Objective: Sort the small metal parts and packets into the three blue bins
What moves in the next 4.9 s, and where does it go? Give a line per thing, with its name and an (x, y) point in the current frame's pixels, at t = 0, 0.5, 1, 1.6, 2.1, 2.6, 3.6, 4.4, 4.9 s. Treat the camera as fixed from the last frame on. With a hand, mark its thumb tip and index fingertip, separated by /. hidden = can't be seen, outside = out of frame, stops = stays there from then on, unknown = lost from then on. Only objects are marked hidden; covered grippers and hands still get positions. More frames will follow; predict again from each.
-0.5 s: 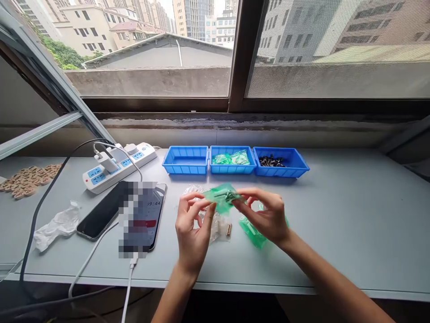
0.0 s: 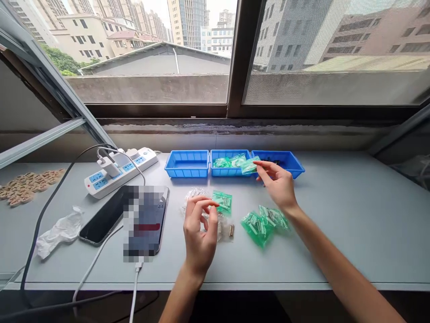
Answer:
green packet of metal parts: (249, 166) (222, 162) stops
green packet of metal parts: (275, 218) (275, 218) (275, 218) (258, 193) (235, 204) (241, 204) (232, 200) (243, 160) (239, 162)
left hand: (211, 207)/(220, 209) (211, 210)/(220, 211) (212, 211)/(221, 212) (213, 210)/(222, 211) (223, 206)/(221, 205) (224, 208)/(224, 205) (226, 207)/(224, 201) (217, 211)/(221, 205) (217, 211)/(222, 209)
right hand: (255, 166)/(252, 161) (224, 163)/(217, 162) (239, 186)/(234, 179) (252, 199)/(251, 199) (233, 217)/(227, 202) (245, 200)/(241, 212) (238, 197)/(236, 202) (250, 160)/(252, 146) (238, 164)/(236, 167)

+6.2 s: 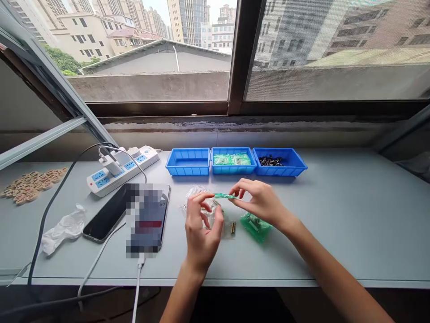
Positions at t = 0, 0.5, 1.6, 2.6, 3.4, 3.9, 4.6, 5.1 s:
green packet of metal parts: (224, 196) (229, 183) (226, 193) (222, 203) (231, 194) (224, 191) (249, 163) (223, 159)
left hand: (215, 207)/(215, 199) (210, 205)/(210, 197) (214, 205)/(217, 194) (212, 208)/(217, 203) (219, 203)/(219, 204) (218, 202)/(218, 203) (198, 206)/(203, 194) (199, 205)/(207, 195)
right hand: (231, 197)/(232, 199) (237, 186)/(233, 188) (239, 191)/(235, 202) (237, 194)/(235, 205) (232, 191)/(230, 189) (231, 190)/(231, 179) (258, 157)/(256, 158) (230, 156)/(227, 156)

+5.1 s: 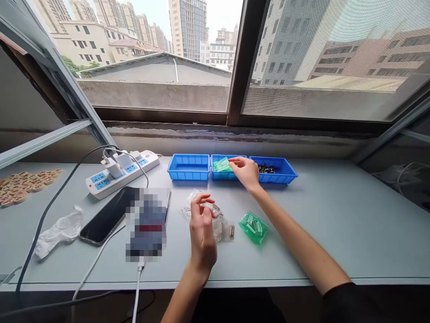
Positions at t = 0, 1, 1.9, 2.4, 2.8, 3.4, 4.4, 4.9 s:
green packet of metal parts: (254, 228) (254, 228) (238, 192) (237, 201) (236, 199) (231, 197) (240, 164) (240, 164)
left hand: (204, 206)/(210, 197) (206, 208)/(214, 201) (217, 206)/(215, 201) (222, 205)/(223, 203) (219, 210)/(224, 206) (220, 205)/(220, 205) (213, 209)/(219, 208) (214, 207)/(219, 207)
right hand: (230, 162)/(227, 163) (229, 198)/(230, 192) (233, 199)/(230, 189) (230, 216)/(222, 195) (234, 200)/(233, 209) (226, 204)/(227, 198) (245, 164)/(241, 163) (244, 167)/(239, 167)

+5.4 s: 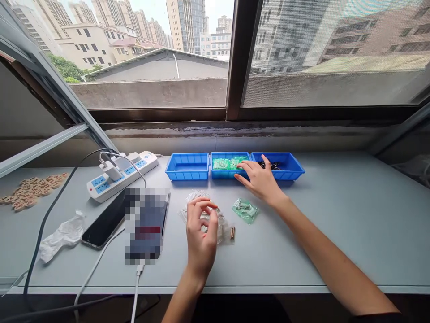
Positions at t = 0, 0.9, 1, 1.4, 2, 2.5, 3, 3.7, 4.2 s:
pale green packet of metal parts: (245, 210) (243, 207) (241, 206) (227, 198) (225, 207) (224, 192) (220, 187) (240, 159) (239, 162)
left hand: (211, 209)/(217, 211) (216, 213)/(222, 213) (216, 212)/(223, 213) (219, 209)/(214, 197) (214, 209)/(216, 206) (211, 199)/(210, 193) (212, 196)/(210, 197) (210, 207)/(215, 206) (209, 208)/(214, 206)
right hand: (234, 172)/(235, 169) (244, 217)/(242, 202) (242, 213)/(238, 198) (228, 205)/(222, 196) (226, 208)/(224, 209) (233, 187)/(224, 203) (223, 188)/(223, 178) (244, 162)/(241, 156) (239, 167)/(240, 164)

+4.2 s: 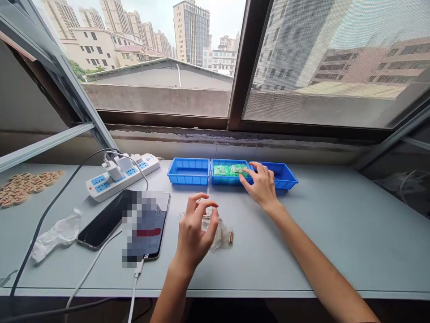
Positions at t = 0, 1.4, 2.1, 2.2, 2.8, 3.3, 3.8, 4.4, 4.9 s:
clear packet of brass parts: hidden (218, 211) (216, 204) (215, 203) (205, 196) (204, 202) (197, 199) (209, 199) (209, 205)
left hand: (212, 211)/(217, 209) (220, 210)/(213, 200) (212, 206)/(212, 207) (212, 206)/(213, 212) (206, 211)/(215, 219) (200, 209)/(211, 216) (185, 210)/(198, 215) (204, 199)/(200, 198) (202, 203)/(201, 204)
right hand: (239, 174)/(239, 171) (220, 206)/(218, 199) (222, 204)/(221, 210) (219, 204)/(218, 201) (208, 195)/(204, 192) (203, 209)/(199, 200) (195, 200)/(189, 194) (211, 204)/(204, 202) (217, 211)/(218, 211)

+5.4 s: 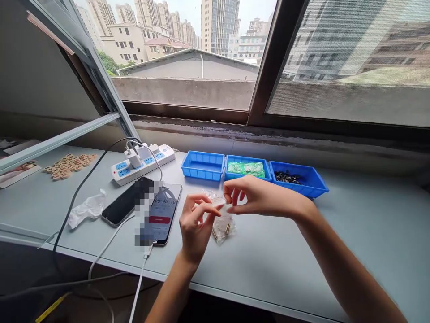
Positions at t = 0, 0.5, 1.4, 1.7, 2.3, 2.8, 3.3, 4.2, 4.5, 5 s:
clear packet of brass parts: (220, 201) (214, 192) (212, 168) stops
clear packet of brass parts: hidden hidden (212, 201) (213, 199) (219, 199) (223, 207) (224, 203) (223, 199) (220, 190) (217, 193)
left hand: (222, 205)/(221, 216) (216, 202)/(217, 203) (205, 202)/(207, 197) (204, 202)/(206, 197) (209, 203)/(209, 199) (221, 204)/(220, 210) (219, 204)/(218, 207) (218, 205)/(219, 211) (217, 202)/(217, 202) (210, 199)/(212, 205)
right hand: (230, 210)/(230, 209) (217, 200)/(221, 205) (222, 170)/(218, 167) (215, 208)/(211, 193) (220, 196)/(220, 198) (230, 213)/(228, 207) (235, 209)/(233, 207) (227, 201)/(233, 211) (224, 191)/(228, 203) (225, 200)/(225, 204)

